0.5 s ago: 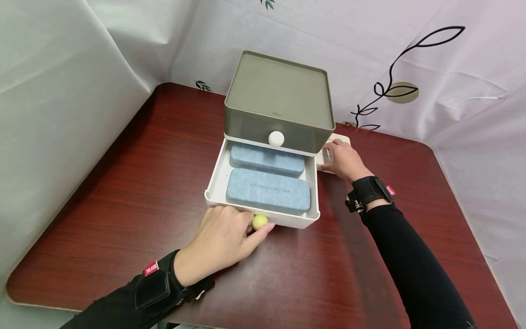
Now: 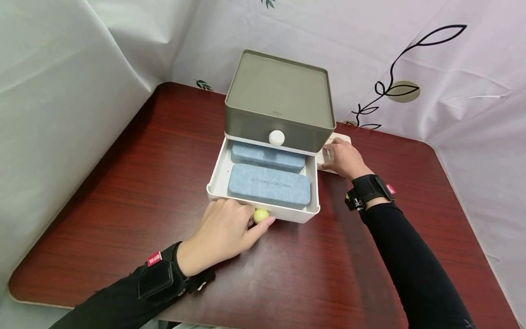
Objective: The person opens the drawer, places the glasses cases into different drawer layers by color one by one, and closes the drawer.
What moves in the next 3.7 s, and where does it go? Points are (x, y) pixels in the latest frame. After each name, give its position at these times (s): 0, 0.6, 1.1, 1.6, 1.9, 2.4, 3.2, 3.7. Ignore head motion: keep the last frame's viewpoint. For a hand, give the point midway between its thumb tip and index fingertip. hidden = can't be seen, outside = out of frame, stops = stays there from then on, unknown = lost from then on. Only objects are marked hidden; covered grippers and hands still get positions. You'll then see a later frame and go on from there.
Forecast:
white drawer with yellow knob: (264, 186) (266, 181) (267, 177) (269, 173) (269, 171) (269, 167) (270, 162) (270, 159)
left hand: (252, 228) (253, 218) (255, 208) (257, 199) (258, 195) (258, 187) (260, 175) (261, 171)

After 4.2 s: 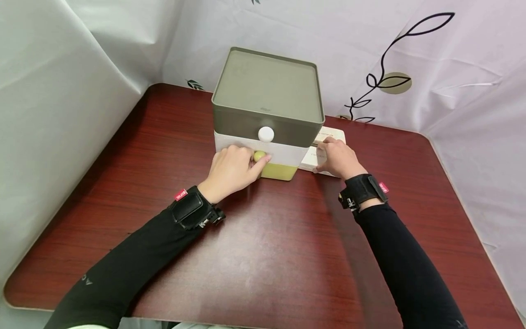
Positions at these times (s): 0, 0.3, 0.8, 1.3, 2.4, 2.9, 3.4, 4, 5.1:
yellow-green drawer with gray knob: (268, 171) (268, 171) (268, 171) (263, 169) (261, 170) (260, 171) (259, 173) (257, 176) (254, 181)
left hand: (253, 165) (254, 165) (253, 180) (253, 180) (251, 180) (250, 184) (249, 188) (247, 193) (244, 204)

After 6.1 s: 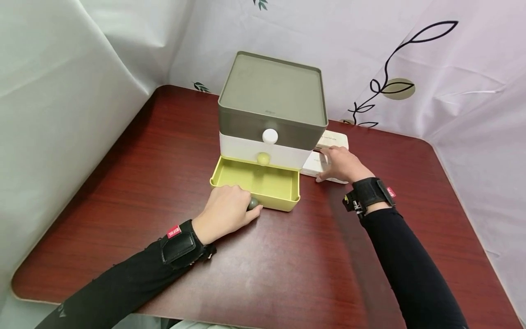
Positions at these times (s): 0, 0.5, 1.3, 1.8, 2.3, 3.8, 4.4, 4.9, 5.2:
yellow-green drawer with gray knob: (256, 185) (256, 185) (255, 189) (254, 190) (254, 192) (254, 199) stops
white glasses case: (323, 166) (323, 167) (330, 171) (332, 175) (334, 181) (326, 187) (309, 184) (288, 183) (278, 186)
left hand: (245, 212) (245, 214) (244, 222) (242, 225) (241, 230) (240, 247) (242, 250) stops
right hand: (316, 165) (315, 166) (325, 169) (326, 175) (328, 181) (317, 188) (299, 187) (277, 189) (268, 191)

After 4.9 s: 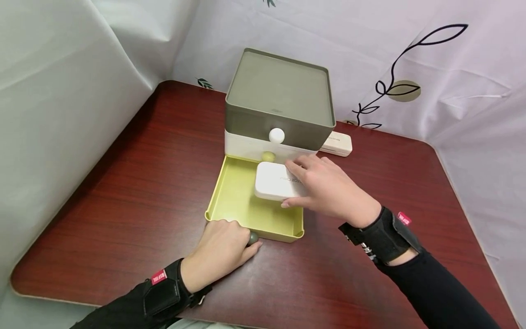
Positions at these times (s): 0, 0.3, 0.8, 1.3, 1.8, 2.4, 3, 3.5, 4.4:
white glasses case: (294, 184) (284, 186) (272, 189) (261, 189) (259, 187) (259, 181) stops
right hand: (282, 189) (274, 190) (264, 197) (253, 195) (250, 194) (250, 188) (251, 186) (252, 187) (276, 196)

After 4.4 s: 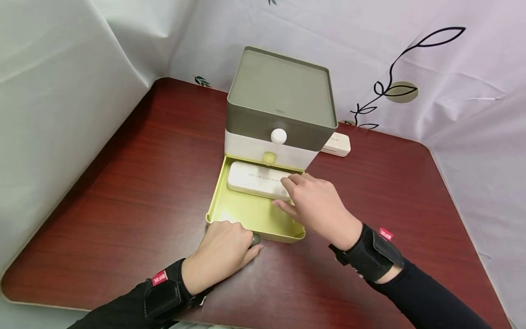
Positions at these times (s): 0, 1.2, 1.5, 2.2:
right hand: (278, 197) (322, 164) (325, 158) (324, 143)

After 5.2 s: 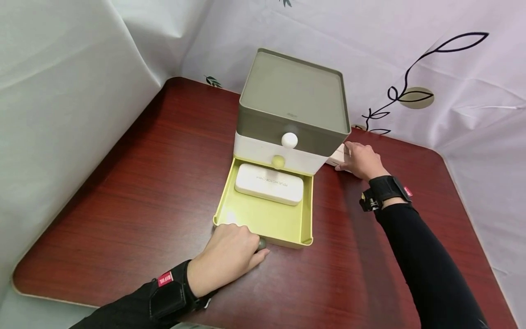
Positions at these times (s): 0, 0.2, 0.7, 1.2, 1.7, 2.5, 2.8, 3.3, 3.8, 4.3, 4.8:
white glasses case: (342, 157) (343, 161) (346, 170) (347, 179) (347, 187) (342, 197) (330, 198) (311, 198) (293, 200) (281, 201) (271, 204)
right hand: (340, 159) (341, 162) (343, 172) (342, 182) (342, 190) (337, 200) (323, 201) (301, 203) (285, 207) (273, 210) (265, 214)

